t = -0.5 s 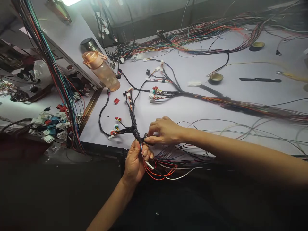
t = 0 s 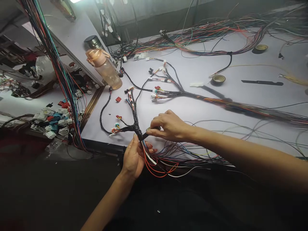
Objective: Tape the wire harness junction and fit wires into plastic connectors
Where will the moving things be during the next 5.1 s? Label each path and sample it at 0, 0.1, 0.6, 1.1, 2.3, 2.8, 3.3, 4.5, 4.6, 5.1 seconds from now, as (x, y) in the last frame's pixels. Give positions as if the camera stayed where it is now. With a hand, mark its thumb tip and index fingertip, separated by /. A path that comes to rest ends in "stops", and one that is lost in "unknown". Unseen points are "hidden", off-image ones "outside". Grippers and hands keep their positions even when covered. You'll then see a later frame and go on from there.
black-taped branching wire harness with connectors: (138, 132) (137, 131) (131, 130) (131, 131) (127, 135) (132, 136) (126, 140) (127, 131) (127, 131) (124, 129)
roll of black tape: (151, 131) (150, 130) (140, 137) (129, 145) (133, 129) (136, 132) hidden (128, 144) stops
left hand: (138, 135)/(145, 137) (139, 134)/(144, 138) (133, 135)/(136, 141) (136, 145)/(137, 143) (131, 123)/(128, 111) (126, 131)/(129, 133) (122, 136)/(123, 135) (117, 125)/(125, 132) (118, 125)/(126, 132) (118, 128)/(127, 131)
right hand: (148, 134)/(153, 133) (146, 134)/(152, 133) (137, 139)/(140, 134) (139, 150)/(139, 143) (128, 138)/(130, 127) (139, 140)/(132, 132) (136, 141)/(141, 144) (132, 162)/(130, 150) stops

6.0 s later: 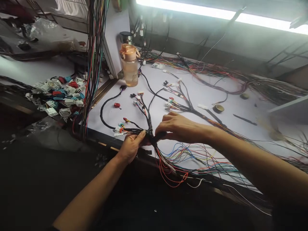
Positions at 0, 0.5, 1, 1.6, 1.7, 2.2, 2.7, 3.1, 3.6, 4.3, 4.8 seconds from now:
black-taped branching wire harness with connectors: (150, 135) (149, 133) (154, 129) (148, 132) (150, 137) (150, 137) (150, 131) (150, 131) (147, 137) (151, 136) (148, 136)
roll of black tape: (160, 134) (158, 134) (151, 143) (140, 147) (149, 137) (148, 142) (146, 147) (142, 147) (157, 135) (163, 143) (161, 137)
left hand: (148, 131)/(152, 133) (143, 131)/(148, 132) (149, 124)/(151, 128) (149, 128)/(144, 139) (147, 132)/(147, 138) (144, 131)/(150, 134) (147, 124)/(150, 127) (149, 125)/(145, 137) (143, 133)/(149, 131) (155, 140)/(156, 135) (157, 138)/(156, 136)
right hand: (161, 139)/(157, 137) (159, 136)/(155, 134) (153, 142)/(154, 147) (145, 145)/(146, 146) (148, 141)/(151, 136) unknown

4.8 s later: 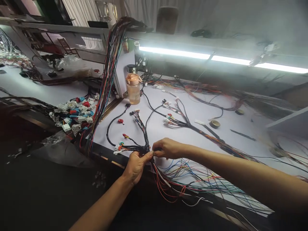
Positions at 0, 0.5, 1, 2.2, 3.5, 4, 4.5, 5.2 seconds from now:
black-taped branching wire harness with connectors: (147, 150) (144, 152) (147, 153) (153, 145) (149, 142) (158, 130) (184, 122) (185, 119)
roll of black tape: (159, 151) hidden hidden (193, 111) stops
left hand: (155, 152)/(154, 150) (150, 155)/(149, 150) (149, 150)/(150, 147) (147, 130)/(155, 138) (141, 131)/(148, 131) (151, 125)/(154, 119) (195, 127)/(190, 130) (177, 120)/(178, 115)
right hand: (155, 155)/(155, 157) (162, 139)/(165, 138) (189, 110)/(190, 108) (156, 142)/(155, 155) (158, 169)/(156, 165) (244, 169)/(235, 162) (225, 137)/(229, 128) (196, 136)/(199, 124)

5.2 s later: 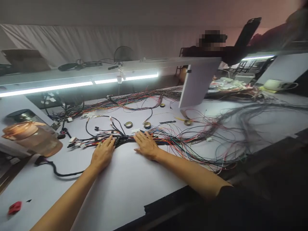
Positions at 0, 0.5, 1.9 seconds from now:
left hand: (113, 147)/(115, 140) (119, 158)/(122, 150) (131, 146)/(134, 135)
right hand: (134, 152)/(133, 139) (175, 197)/(169, 187) (175, 192)/(163, 180)

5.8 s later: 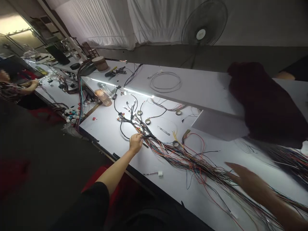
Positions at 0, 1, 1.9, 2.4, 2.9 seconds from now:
black-taped branching wire harness with connectors: (143, 137) (145, 134) (169, 139) stops
left hand: (143, 140)/(145, 135) (143, 132)/(142, 131) unknown
right hand: (214, 168)/(210, 163) (147, 134)/(149, 133) (175, 204)/(181, 192) outside outside

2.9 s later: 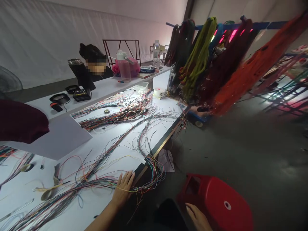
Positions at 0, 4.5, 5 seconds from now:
left hand: (130, 188)/(136, 176) (129, 146)/(133, 143) unknown

